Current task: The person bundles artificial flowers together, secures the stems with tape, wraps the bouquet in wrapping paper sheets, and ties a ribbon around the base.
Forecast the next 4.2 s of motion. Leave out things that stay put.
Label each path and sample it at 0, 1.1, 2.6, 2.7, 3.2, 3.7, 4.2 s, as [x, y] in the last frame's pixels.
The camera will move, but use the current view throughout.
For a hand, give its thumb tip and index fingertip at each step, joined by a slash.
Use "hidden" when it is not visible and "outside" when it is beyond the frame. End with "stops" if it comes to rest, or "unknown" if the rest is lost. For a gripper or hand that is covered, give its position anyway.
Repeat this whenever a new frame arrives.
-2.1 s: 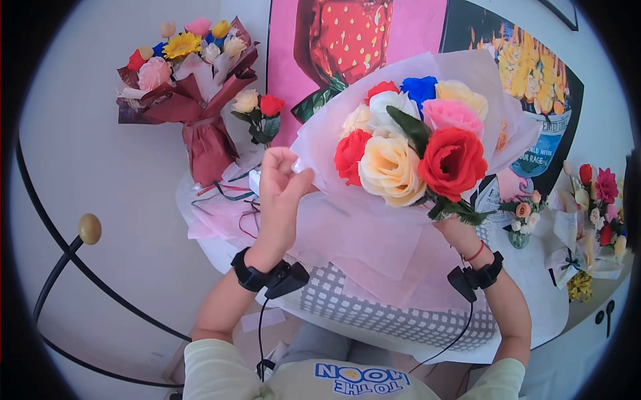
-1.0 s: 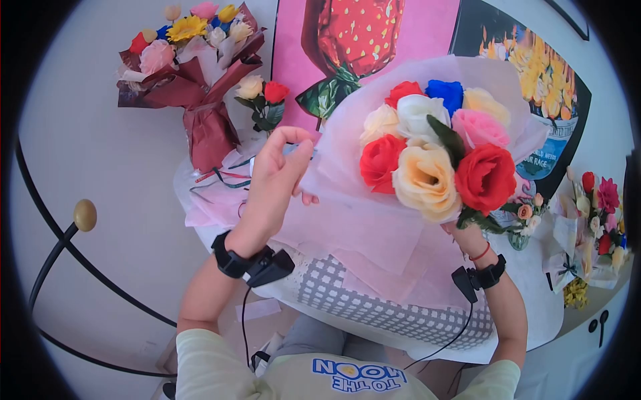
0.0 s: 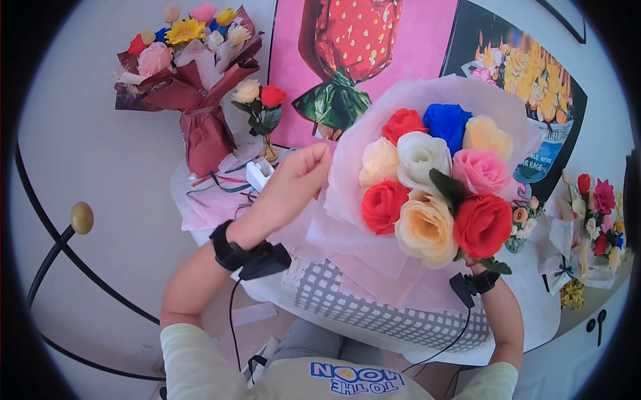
multicolor rose bouquet in pink paper: [433, 182] [404, 201] [413, 160] [412, 158] [419, 177] [396, 221] [383, 249]
left hand: [336, 158]/[333, 171] [360, 107]/[353, 126] [346, 190]/[336, 175] [345, 191]/[336, 175] [353, 190]/[352, 168] [415, 140]/[422, 123] [413, 148]/[420, 137]
right hand: [421, 219]/[421, 198] [429, 233]/[432, 206] [437, 216]/[439, 212] [438, 221]/[439, 212] [436, 225]/[436, 208] [431, 248]/[425, 235] [422, 271]/[422, 259]

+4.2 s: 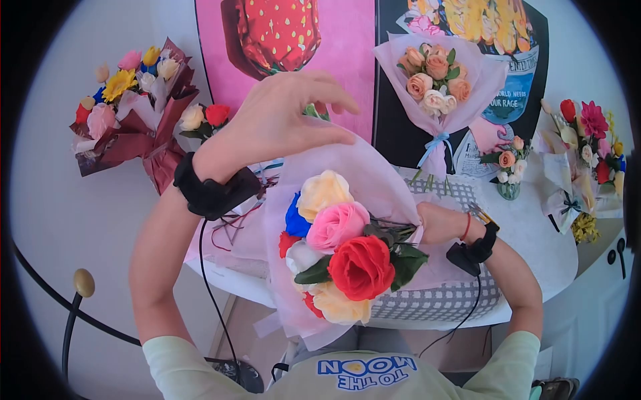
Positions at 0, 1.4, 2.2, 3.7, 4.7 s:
multicolor rose bouquet in pink paper: [346, 240] [376, 151] [381, 127] [301, 121] [286, 94]
left hand: [338, 128]/[343, 114] [290, 203]/[293, 178] [279, 203]/[268, 169] [393, 190]/[387, 181] [356, 150]/[353, 175]
right hand: [404, 249]/[402, 236] [427, 200]/[422, 182] [415, 182]/[416, 173] [369, 190]/[368, 180] [353, 193]/[350, 167]

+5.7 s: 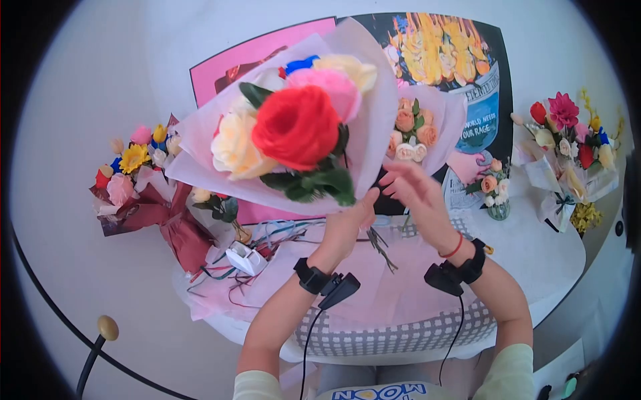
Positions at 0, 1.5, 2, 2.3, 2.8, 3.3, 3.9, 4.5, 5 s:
multicolor rose bouquet in pink paper: [301, 135] [355, 143] [225, 151] [226, 170] [215, 166] [216, 172] [221, 168] [208, 167] [206, 173]
light blue ribbon: hidden hidden [374, 219] [374, 219] [345, 216] [334, 198] [326, 246] stops
dark green lettered ribbon: hidden hidden hidden [311, 224] [311, 224] [311, 224] [311, 224] [304, 179] [297, 134]
left hand: [368, 189]/[365, 214] [387, 211]/[389, 200] [275, 173]/[287, 188] [251, 175]/[253, 194] [243, 176]/[233, 195] [240, 178]/[233, 196] [245, 174]/[241, 189] [233, 183]/[236, 192] [229, 183]/[228, 196]
right hand: [397, 183]/[389, 167] [531, 117]/[528, 97] [462, 226]/[464, 224] [448, 243]/[448, 239] [367, 222]/[366, 222] [344, 201]/[347, 202] [321, 220]/[324, 221] [279, 221]/[277, 220] [295, 145]/[295, 146]

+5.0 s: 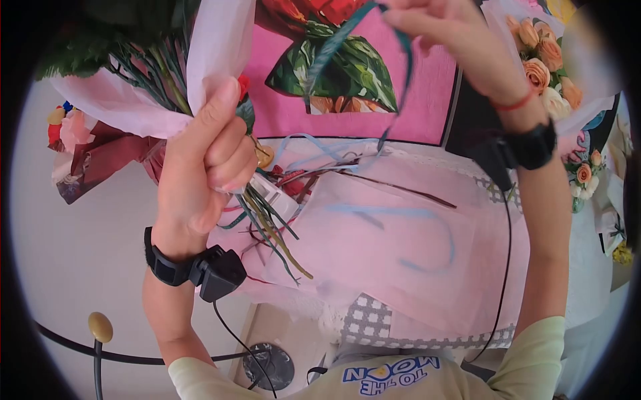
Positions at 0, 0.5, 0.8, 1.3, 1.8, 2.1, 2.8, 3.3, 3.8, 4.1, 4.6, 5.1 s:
multicolor rose bouquet in pink paper: [160, 70] [181, 67] [187, 71] [182, 68] [160, 65] [163, 65] [270, 69] [489, 53] [491, 36] [515, 56] [539, 68] [533, 59]
light blue ribbon: [409, 212] [409, 212] [409, 212] [377, 206] [388, 207] [388, 207] [388, 207] hidden hidden hidden hidden hidden
dark green lettered ribbon: [366, 12] [459, 220] [470, 219] stops
light blue ribbon: [316, 147] [316, 147] [316, 147] [316, 147] [316, 147] [272, 133] [465, 156] [552, 216] [603, 293] [581, 353] hidden hidden
left hand: [222, 84]/[219, 119] [245, 83]/[244, 114] [247, 87]/[245, 119] [240, 87]/[256, 99] [213, 86]/[213, 122] [215, 86]/[216, 120] [342, 103]/[346, 138] [525, 168]/[500, 207] [526, 190]/[504, 230] [506, 214]/[502, 228] [517, 201]/[511, 213] [516, 220]/[517, 206]
right hand: [390, 16]/[383, 20] [414, 148]/[413, 143] [365, 212]/[364, 204] [349, 129]/[349, 131] [304, 147]/[302, 143] [293, 140]/[292, 140] [467, 133]/[460, 130] [541, 180]/[537, 192] [554, 219]/[532, 194] [517, 233]/[509, 194] [528, 234]/[541, 203] [520, 226]/[522, 175]

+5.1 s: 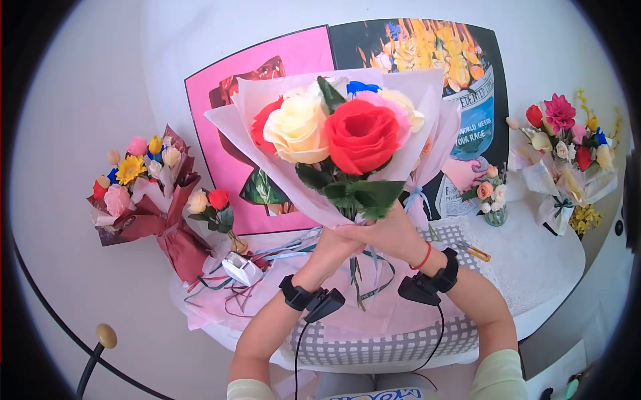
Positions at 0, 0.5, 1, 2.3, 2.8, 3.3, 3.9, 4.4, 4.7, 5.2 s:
multicolor rose bouquet in pink paper: [340, 155] [335, 154] [291, 149] [344, 156] [303, 156] [329, 144] [324, 166] [339, 170] [342, 175] [349, 171]
light blue ribbon: [375, 262] [376, 265] [377, 207] [368, 258] [337, 248] [299, 236] [294, 244] [327, 254] [339, 257] [340, 259]
left hand: [366, 237]/[368, 230] [368, 236]/[368, 239] [342, 222]/[342, 237] [361, 247]/[357, 249] [333, 227]/[336, 219] [337, 217]/[338, 209] [333, 218]/[339, 236] [361, 241]/[358, 273] [369, 251]/[358, 285] [371, 254]/[357, 289]
right hand: [342, 232]/[351, 212] [344, 227]/[368, 233] [380, 193]/[377, 193] [372, 214]/[364, 210] [341, 218]/[338, 216] [337, 239]/[340, 239] [320, 252]/[324, 249] [327, 266]/[327, 269] [332, 276]/[332, 279] [316, 288]/[313, 293]

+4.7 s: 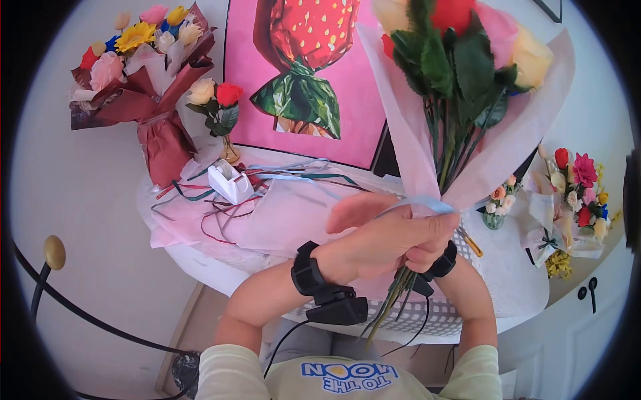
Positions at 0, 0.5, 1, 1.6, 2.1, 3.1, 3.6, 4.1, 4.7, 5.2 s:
multicolor rose bouquet in pink paper: [456, 115] [463, 114] [441, 90] [423, 135] [367, 101] [325, 178] stops
light blue ribbon: [423, 203] [427, 206] [411, 191] [379, 208] [389, 174] [353, 217] [341, 225] [341, 225] [346, 225] [349, 220]
left hand: [455, 208]/[421, 241] [455, 211]/[419, 246] [443, 198]/[417, 229] [402, 213]/[384, 230] [386, 186]/[395, 193] [333, 213]/[343, 217] [334, 229]/[336, 234] [309, 235]/[314, 232] [323, 237]/[330, 228] [309, 240]/[323, 233]
right hand: [379, 221]/[372, 224] [368, 232]/[356, 236] [375, 211]/[361, 213] [414, 207]/[405, 207] [372, 184]/[390, 184] [356, 212]/[368, 214] [355, 216]/[367, 218] [354, 216]/[365, 219] [352, 215]/[362, 222] [357, 214]/[361, 215]

